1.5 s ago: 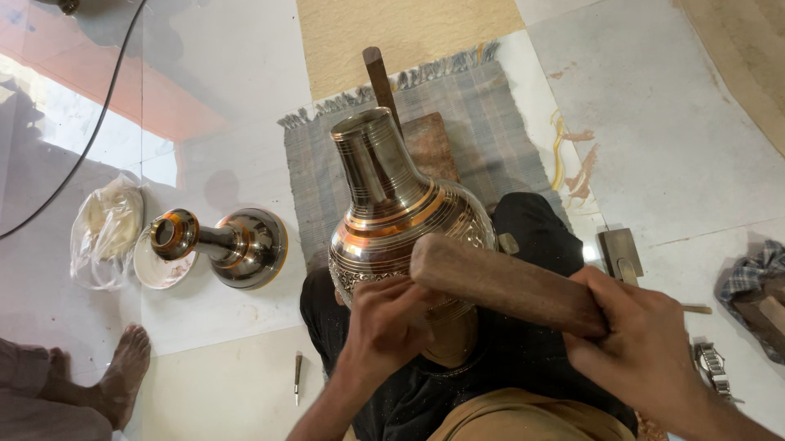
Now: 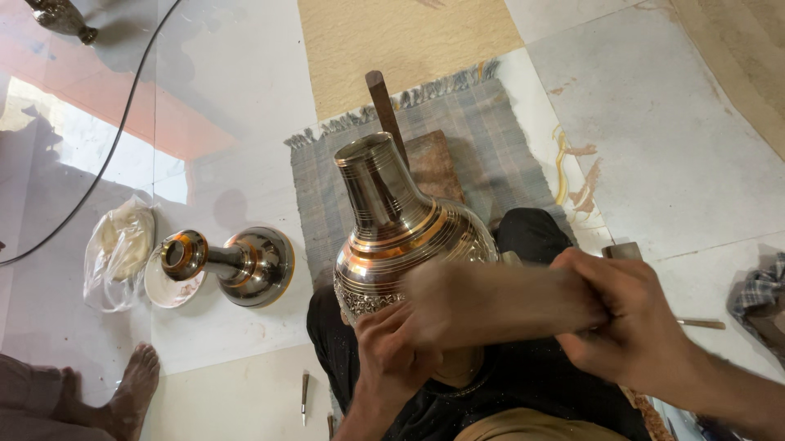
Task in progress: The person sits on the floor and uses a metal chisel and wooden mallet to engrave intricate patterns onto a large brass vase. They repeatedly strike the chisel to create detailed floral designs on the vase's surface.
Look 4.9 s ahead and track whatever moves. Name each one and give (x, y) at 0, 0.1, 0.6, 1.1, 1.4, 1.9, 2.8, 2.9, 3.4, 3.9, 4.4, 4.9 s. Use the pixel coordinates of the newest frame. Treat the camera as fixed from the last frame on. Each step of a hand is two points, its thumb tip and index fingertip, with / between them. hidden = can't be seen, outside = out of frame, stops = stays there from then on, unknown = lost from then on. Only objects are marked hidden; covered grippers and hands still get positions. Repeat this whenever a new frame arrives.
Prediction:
wooden mallet stick: (505, 303) (475, 301) (533, 274) (528, 339) (502, 354) (465, 317) (493, 273) (474, 280) (381, 354) (400, 332) (358, 344) (398, 329)
metal chisel with dark handle: hidden hidden hidden (379, 308) (421, 300) (414, 305) (403, 315) (410, 315) hidden hidden hidden hidden
left hand: (426, 337)/(428, 331) (426, 340)/(430, 329) (426, 344)/(437, 313) (409, 314)/(396, 290) (410, 307)/(408, 282) (411, 332)/(419, 316) (397, 311)/(400, 293) (403, 317)/(402, 300) (412, 330)/(404, 317) (417, 327)/(409, 313) (418, 329)/(411, 313) (422, 332)/(417, 314)
right hand: (565, 329)/(554, 287) (563, 331)/(552, 291) (559, 329)/(552, 282) (504, 396)/(514, 370) (512, 410)/(514, 374) (595, 355)/(567, 294) (544, 339)/(544, 309) (548, 340)/(540, 301) (544, 345)/(512, 298) (526, 330)/(501, 283) (539, 329)/(506, 276) (544, 331)/(505, 278)

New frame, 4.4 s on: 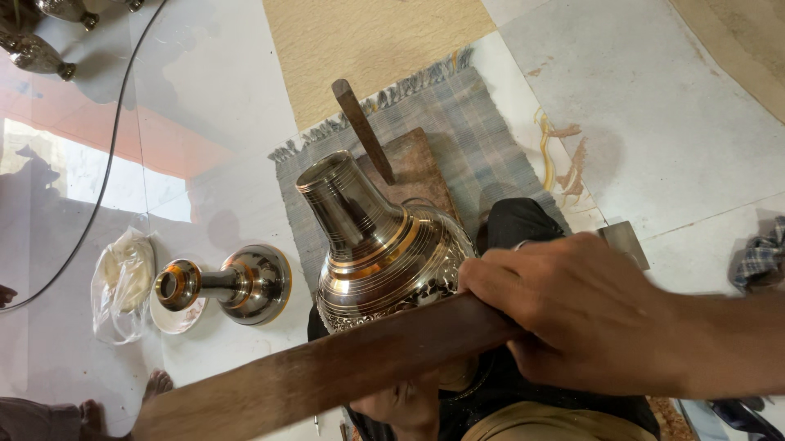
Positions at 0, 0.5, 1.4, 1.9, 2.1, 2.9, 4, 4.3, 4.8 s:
wooden mallet stick: (337, 371) (379, 349) (369, 331) (368, 333) (364, 333) (385, 316) (367, 350) (336, 374) (314, 383)
left hand: (408, 340)/(399, 325) (411, 344)/(404, 327) (396, 349)/(379, 329) (407, 339)/(399, 319) (417, 342)/(412, 321) (403, 337)/(387, 324) (429, 336)/(419, 320) (425, 337)/(415, 320) (424, 343)/(415, 325)
right hand: (522, 337)/(483, 285) (528, 337)/(483, 286) (540, 335)/(496, 280) (532, 315)/(501, 274) (537, 318)/(505, 271) (538, 324)/(496, 268) (507, 337)/(468, 292) (513, 334)/(472, 294) (506, 328)/(468, 279)

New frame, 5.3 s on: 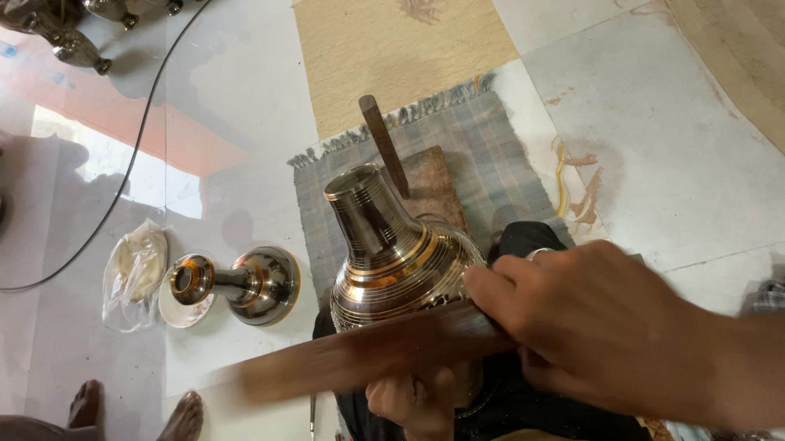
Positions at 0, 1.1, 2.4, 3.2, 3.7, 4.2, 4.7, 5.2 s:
wooden mallet stick: (368, 355) (344, 388) (364, 377) (335, 380) (375, 341) (374, 349) (313, 370) (299, 378)
left hand: (429, 354)/(414, 328) (438, 340)/(396, 323) (440, 336)/(409, 316) (442, 332)/(418, 311) (440, 336)/(416, 311) (438, 336)/(414, 312) (439, 334)/(416, 310) (440, 332)/(417, 307)
right hand: (525, 341)/(493, 295) (522, 342)/(480, 295) (488, 345)/(471, 315) (486, 349)/(466, 303) (488, 335)/(476, 301) (525, 327)/(509, 293) (491, 335)/(461, 291) (472, 334)/(455, 298)

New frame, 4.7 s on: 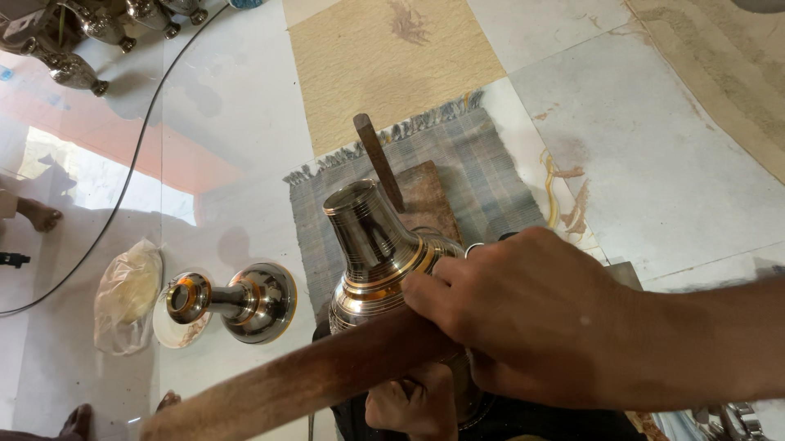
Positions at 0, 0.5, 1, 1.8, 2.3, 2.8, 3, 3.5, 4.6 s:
wooden mallet stick: (313, 380) (299, 387) (305, 381) (318, 389) (358, 359) (367, 356) (468, 228) (512, 310) (431, 310)
metal chisel with dark handle: hidden hidden hidden hidden hidden hidden (357, 345) (423, 325) hidden
left hand: (435, 345)/(412, 322) (436, 343)/(414, 318) (433, 341)/(410, 316) (438, 342)/(415, 317) (439, 346)/(415, 320) (402, 339)/(377, 324) (390, 340)/(372, 329) (402, 345)/(410, 308) (410, 356)/(420, 325)
right hand: (486, 343)/(457, 300) (469, 342)/(452, 306) (491, 348)/(449, 297) (469, 338)/(450, 299) (471, 339)/(461, 314) (510, 324)/(484, 294) (500, 311)/(505, 279) (549, 372)/(548, 344) (561, 335)/(541, 299)

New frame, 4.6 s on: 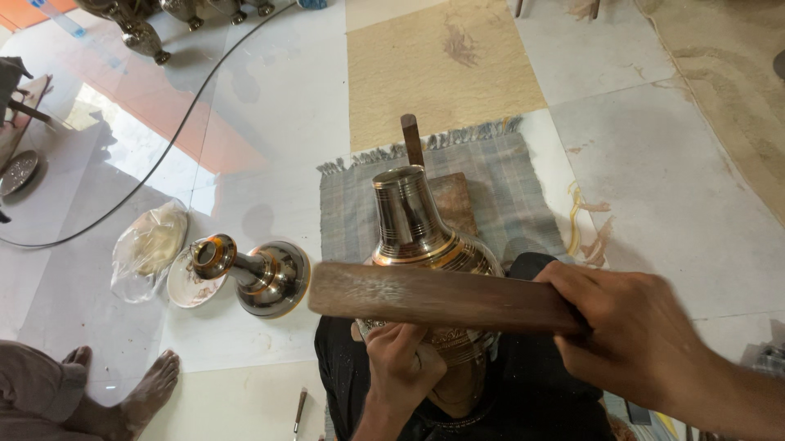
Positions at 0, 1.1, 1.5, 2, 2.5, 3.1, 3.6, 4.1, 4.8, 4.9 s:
wooden mallet stick: (448, 298) (469, 304) (469, 308) (512, 286) (496, 299) (599, 376) (568, 363) (669, 386) (615, 380) (653, 417)
metal chisel with dark handle: hidden hidden hidden (459, 304) (400, 322) (505, 334) (489, 339) (496, 341) (497, 345) (498, 348)
left hand: (419, 339)/(435, 310) (426, 345)/(444, 315) (433, 348)/(446, 319) (419, 323)/(449, 296) (419, 311)/(427, 281) (445, 322)/(509, 320) (441, 325)/(509, 323) (442, 323)/(507, 324) (456, 323)/(511, 327) (453, 324)/(511, 328)
right hand: (568, 337)/(554, 302) (571, 352)/(563, 316) (569, 357)/(563, 321) (576, 355)/(576, 320) (550, 357)/(554, 329) (555, 416)/(567, 401) (576, 404)/(593, 388) (578, 390)/(589, 368) (570, 397)/(589, 385) (571, 402)/(589, 394)

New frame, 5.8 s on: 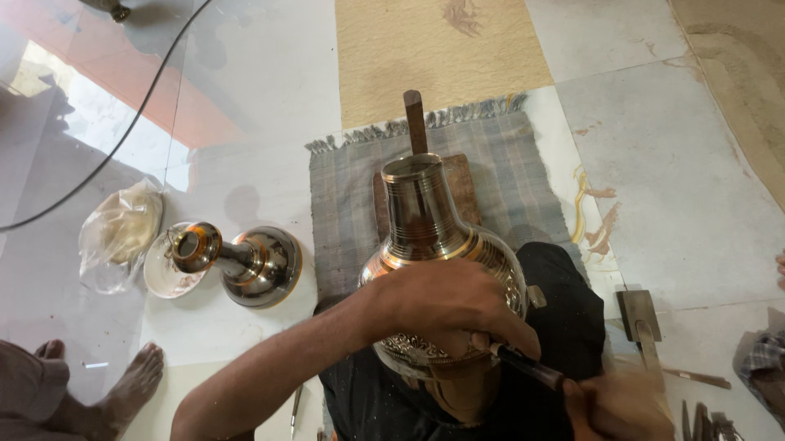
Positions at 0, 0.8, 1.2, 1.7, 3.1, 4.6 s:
wooden mallet stick: (632, 398) (613, 346) (628, 361) (705, 391) (579, 337) (547, 336)
metal chisel with dark handle: (521, 363) (524, 342) (526, 345) (523, 343) (520, 328) (478, 287)
left hand: (489, 335)/(537, 350) (465, 324)/(535, 328) (466, 324)/(535, 328) (455, 337)/(524, 324) (466, 335)/(522, 312) (444, 314)/(484, 274)
right hand: (568, 382)/(579, 391) (559, 394)/(576, 381) (562, 388)/(578, 373) (581, 383)/(605, 373) (571, 368)/(589, 349) (557, 379)/(577, 358)

